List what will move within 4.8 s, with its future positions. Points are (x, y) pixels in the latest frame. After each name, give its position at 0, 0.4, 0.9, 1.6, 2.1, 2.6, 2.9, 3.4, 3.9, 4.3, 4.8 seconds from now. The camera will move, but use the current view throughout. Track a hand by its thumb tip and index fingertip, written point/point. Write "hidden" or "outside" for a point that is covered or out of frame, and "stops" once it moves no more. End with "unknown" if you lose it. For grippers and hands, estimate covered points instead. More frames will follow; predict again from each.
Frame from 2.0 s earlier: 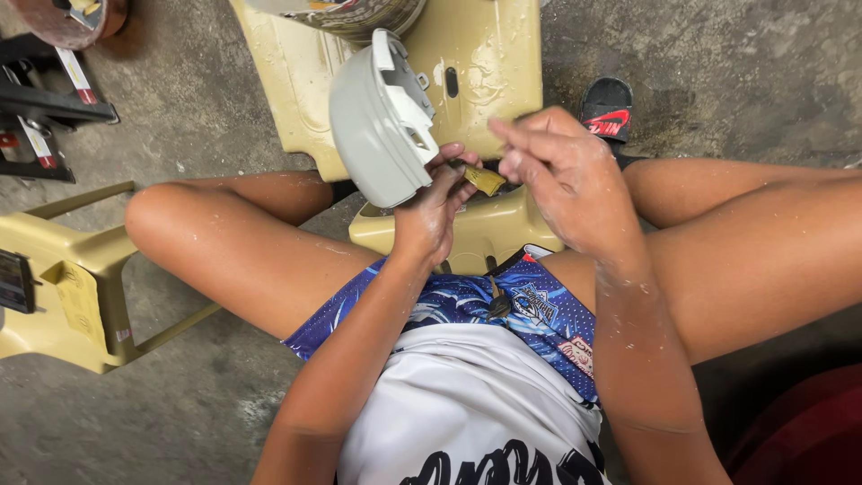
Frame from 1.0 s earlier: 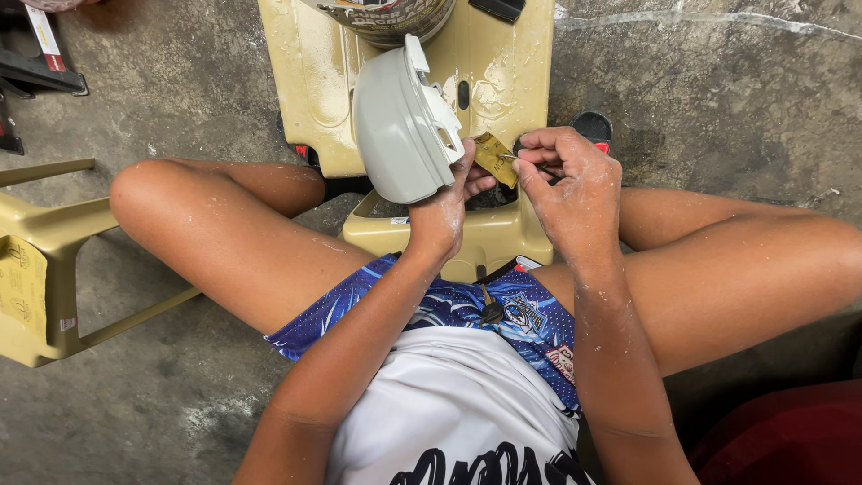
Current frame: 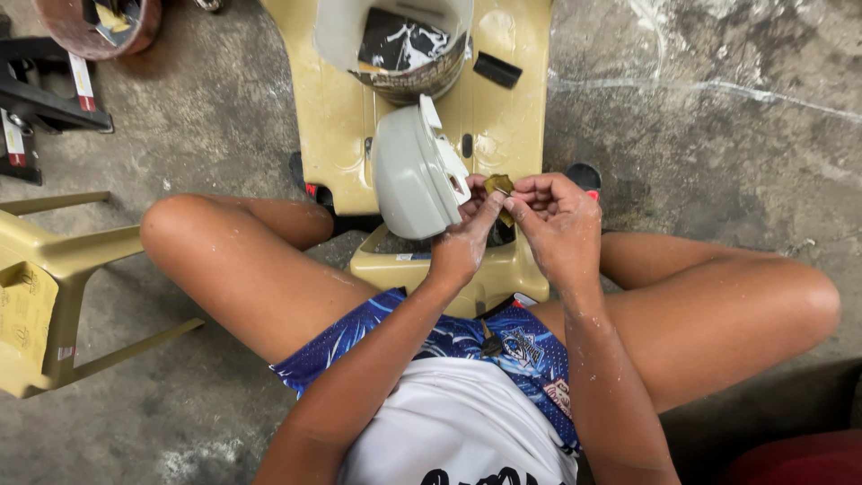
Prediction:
small folded black and yellow sandpaper: (500, 189) (503, 192) (505, 203) (492, 182) (511, 179) (482, 211) (474, 214) (448, 197) (440, 214) (432, 195) (428, 177)
left hand: (505, 185)/(501, 175) (488, 173)/(500, 170) (509, 180)/(502, 167) (494, 167)/(484, 145) (470, 246)/(485, 188) (445, 222)/(473, 197) (444, 232)/(466, 207) (424, 229)/(450, 214) (408, 232)/(436, 215) (410, 229)/(431, 207) (425, 223)/(438, 198)
right hand: (508, 201)/(517, 186) (515, 203)/(521, 190) (510, 204)/(514, 181) (499, 183)/(502, 176) (520, 191)/(527, 186) (486, 219)/(500, 205) (479, 217)/(484, 216) (459, 206)/(464, 203) (447, 219)/(453, 207) (442, 208)/(444, 198) (435, 187)/(437, 177)

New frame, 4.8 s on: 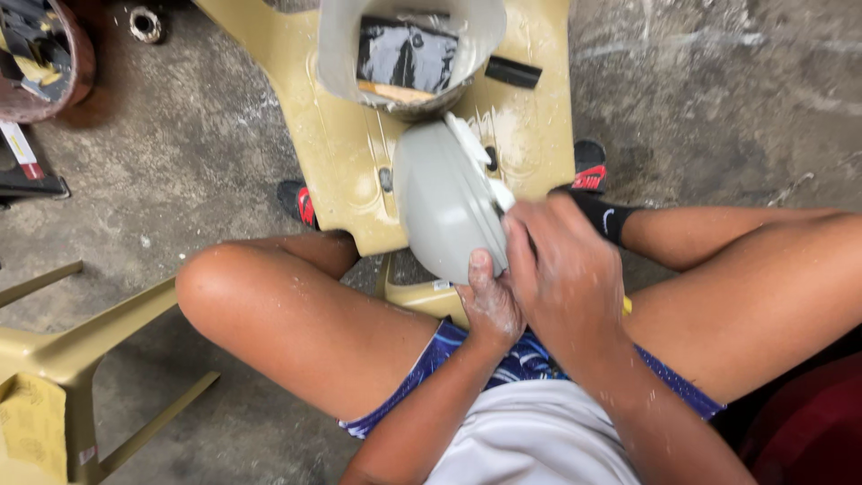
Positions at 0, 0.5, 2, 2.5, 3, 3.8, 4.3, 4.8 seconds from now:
gray plastic mirror cover: (448, 199) (447, 196) (459, 185) (467, 186) (457, 194) (455, 194) (457, 190) (465, 188)
small folded black and yellow sandpaper: (502, 216) (500, 216) (503, 218) (508, 224) (515, 244) (512, 237) (512, 231) (513, 223)
left hand: (481, 254)/(478, 219) (476, 247)/(486, 221) (521, 241)/(549, 241) (513, 240)/(526, 215) (489, 253)/(502, 221) (494, 251)/(507, 217) (503, 247)/(514, 212) (521, 246)/(529, 229)
right hand: (514, 226)/(514, 215) (512, 234)/(510, 226) (518, 235)/(513, 219) (521, 249)/(515, 232) (527, 261)/(523, 243) (522, 263)/(522, 248) (521, 251)/(522, 238) (521, 243)/(524, 228)

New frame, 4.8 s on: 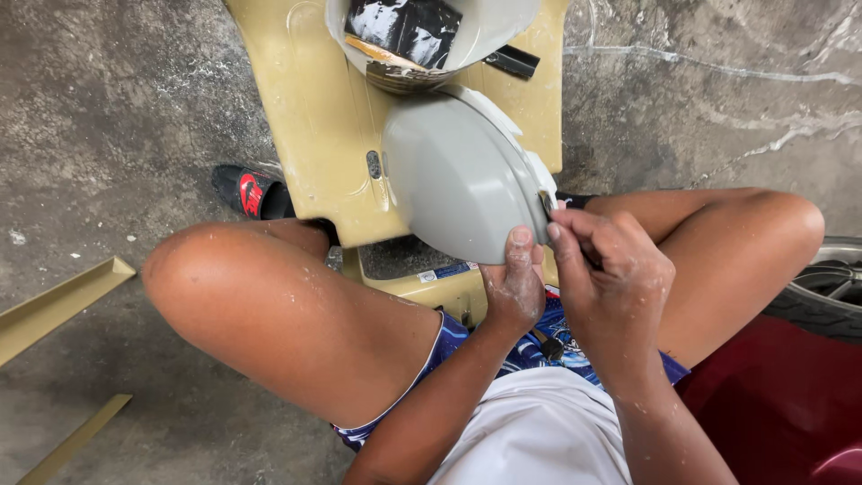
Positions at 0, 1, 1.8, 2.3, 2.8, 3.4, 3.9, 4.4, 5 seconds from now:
gray plastic mirror cover: (463, 175) (465, 176) (465, 175) (464, 179) (455, 177) (446, 177) stops
small folded black and yellow sandpaper: (548, 207) (545, 225) (546, 217) (586, 231) (558, 177) (549, 175) (550, 171) (543, 181) (559, 184)
left hand: (522, 233)/(526, 216) (507, 230)/(516, 196) (503, 234)/(511, 199) (493, 238)/(492, 195) (491, 226)/(496, 211) (490, 224)/(512, 216) (496, 227)/(518, 219) (494, 224)/(513, 224) (485, 223)/(502, 203)
right hand: (556, 227)/(561, 213) (554, 244)/(560, 233) (554, 238)/(560, 229) (591, 237)/(601, 226) (528, 229)/(534, 199) (532, 219)/(539, 207) (527, 221)/(536, 199) (527, 224)/(533, 207) (544, 221)/(550, 210)

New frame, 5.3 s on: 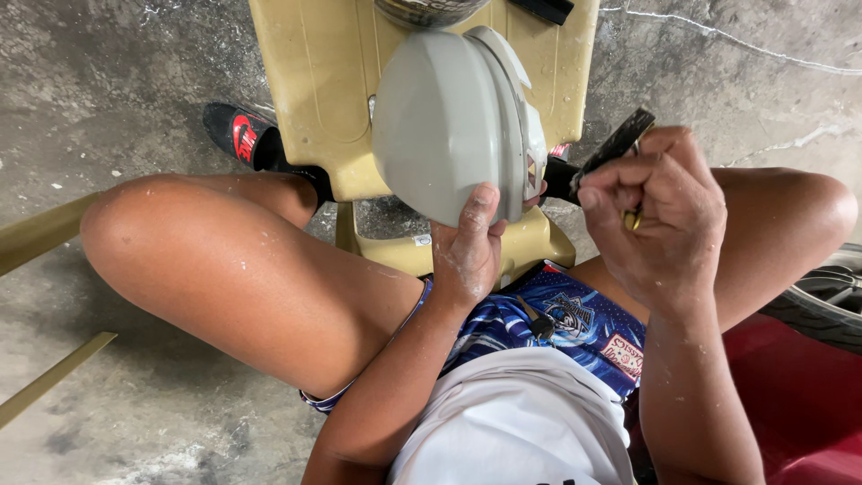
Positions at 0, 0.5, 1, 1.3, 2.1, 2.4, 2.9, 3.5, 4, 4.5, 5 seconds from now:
gray plastic mirror cover: (454, 127) (473, 142) (456, 136) (459, 135) (457, 132) (457, 132) (457, 132) (454, 134) (468, 122) stops
small folded black and yellow sandpaper: (613, 148) (565, 210) (533, 222) (511, 240) (483, 285) (486, 277) (492, 299) (541, 210) (551, 184) stops
left hand: (490, 186)/(506, 154) (532, 231)/(527, 183) (514, 230)/(515, 220) (495, 233)/(490, 225) (459, 285)/(457, 275) (472, 279)/(471, 268) (485, 310)/(481, 298) (452, 213)/(486, 175) (502, 192)/(509, 157) stops
right hand: (583, 191)/(591, 190) (550, 248)/(558, 237) (542, 269)/(544, 258) (547, 281)/(551, 272) (513, 306)/(517, 292) (495, 291)/(496, 268) (492, 304)/(493, 280) (549, 228)/(557, 232) (557, 205)/(567, 204) (554, 202)/(563, 216) (553, 209)/(562, 220)

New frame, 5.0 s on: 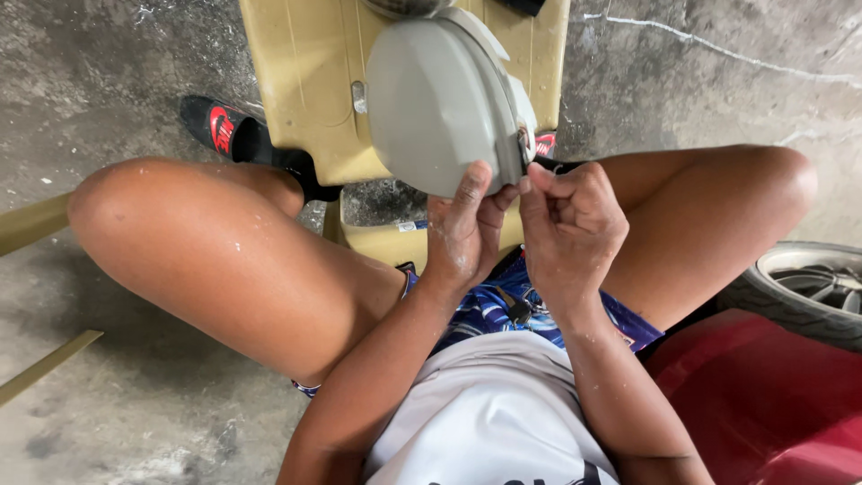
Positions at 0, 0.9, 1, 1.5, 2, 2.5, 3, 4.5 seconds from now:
small folded black and yellow sandpaper: (525, 155) (524, 158) (520, 157) (522, 157) (524, 146) (526, 146) (520, 127) (519, 114)
right hand: (527, 183)/(535, 193) (526, 181)/(536, 181) (524, 181)/(531, 180) (522, 184)/(529, 184) (525, 170)/(531, 169) (525, 163)/(531, 168) (522, 160)/(528, 161) (530, 138)/(531, 136)

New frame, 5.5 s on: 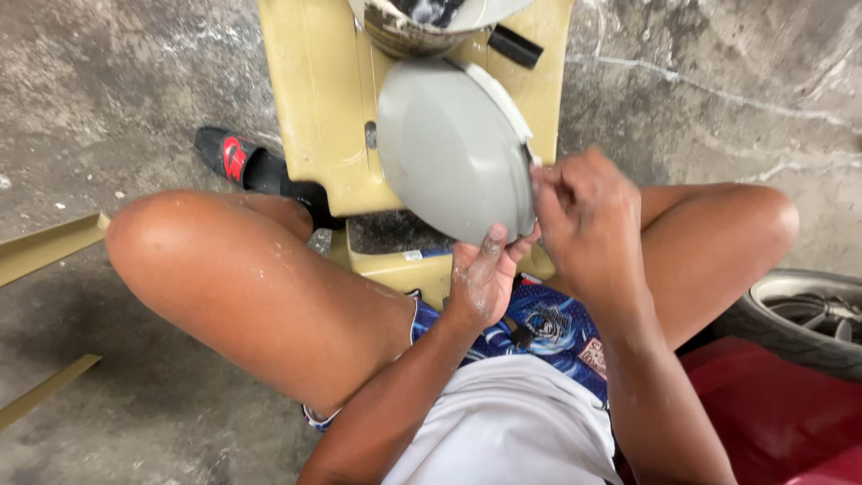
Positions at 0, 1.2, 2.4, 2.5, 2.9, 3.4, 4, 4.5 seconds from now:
gray plastic mirror cover: (453, 150) (397, 144) (404, 131) (402, 131) (419, 156) (503, 193) (453, 195) (428, 178)
small folded black and yellow sandpaper: (529, 160) (481, 165) (474, 177) (475, 171) (482, 166) (617, 208) (533, 295) (456, 306)
left hand: (498, 229)/(506, 204) (377, 202)/(416, 177) (414, 160)/(469, 117) (407, 180)/(467, 105) (431, 224)/(448, 118) (399, 189)/(453, 194) (388, 248)/(428, 209) (377, 275)/(427, 220)
right hand: (540, 178)/(541, 174) (490, 181)/(487, 173) (482, 191)/(479, 183) (486, 190)/(483, 181) (497, 186)/(493, 174) (625, 208)/(637, 205) (544, 300)/(546, 287) (478, 324)/(473, 312)

